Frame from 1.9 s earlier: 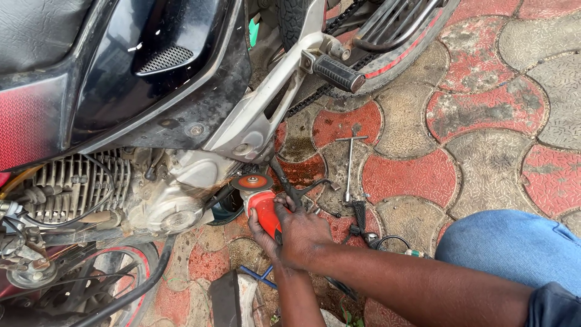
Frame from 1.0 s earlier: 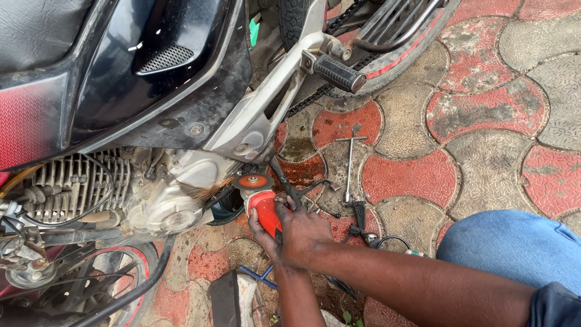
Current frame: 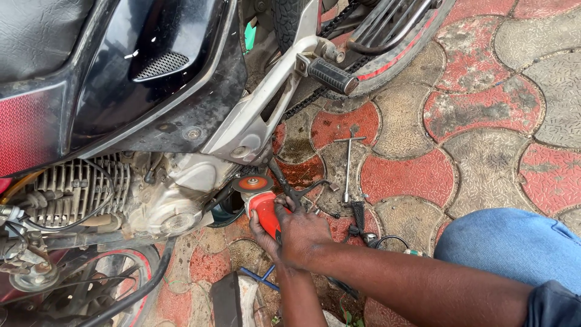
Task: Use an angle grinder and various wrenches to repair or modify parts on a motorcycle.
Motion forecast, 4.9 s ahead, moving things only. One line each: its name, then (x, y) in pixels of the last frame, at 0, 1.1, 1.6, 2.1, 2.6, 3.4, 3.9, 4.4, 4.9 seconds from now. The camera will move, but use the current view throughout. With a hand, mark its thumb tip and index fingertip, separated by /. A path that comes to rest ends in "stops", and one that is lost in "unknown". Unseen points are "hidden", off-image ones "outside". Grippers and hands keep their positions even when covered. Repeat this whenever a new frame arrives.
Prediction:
red angle grinder: (263, 208) (262, 208) (266, 209) (272, 218) (259, 227) (242, 234) (262, 220) (272, 210) (253, 235)
left hand: (251, 212)/(276, 202) (249, 210)/(277, 202) (254, 210)/(278, 202) (267, 211)/(280, 208) (266, 216)/(246, 224) (239, 261)/(242, 263) outside outside (243, 259)/(251, 259)
right hand: (286, 252)/(282, 199) (282, 250)/(279, 199) (282, 253)/(283, 203) (287, 264)/(301, 220) (280, 270)/(281, 224) (258, 257)/(265, 234) (278, 259)/(277, 235) (285, 247)/(285, 224) (274, 269)/(269, 223)

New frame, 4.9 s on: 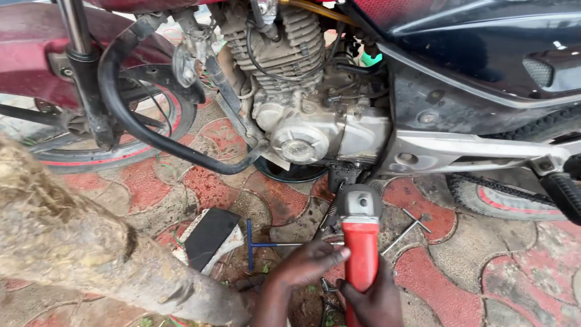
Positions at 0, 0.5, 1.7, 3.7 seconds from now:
red angle grinder: (360, 243) (351, 243) (413, 283) (451, 266)
left hand: (343, 251)/(332, 253) (347, 246)/(354, 240) (408, 322)/(418, 287) (416, 309)/(414, 306)
right hand: (343, 283)/(375, 250) (339, 284)/(354, 254) (415, 265)/(399, 263) (433, 301)/(450, 299)

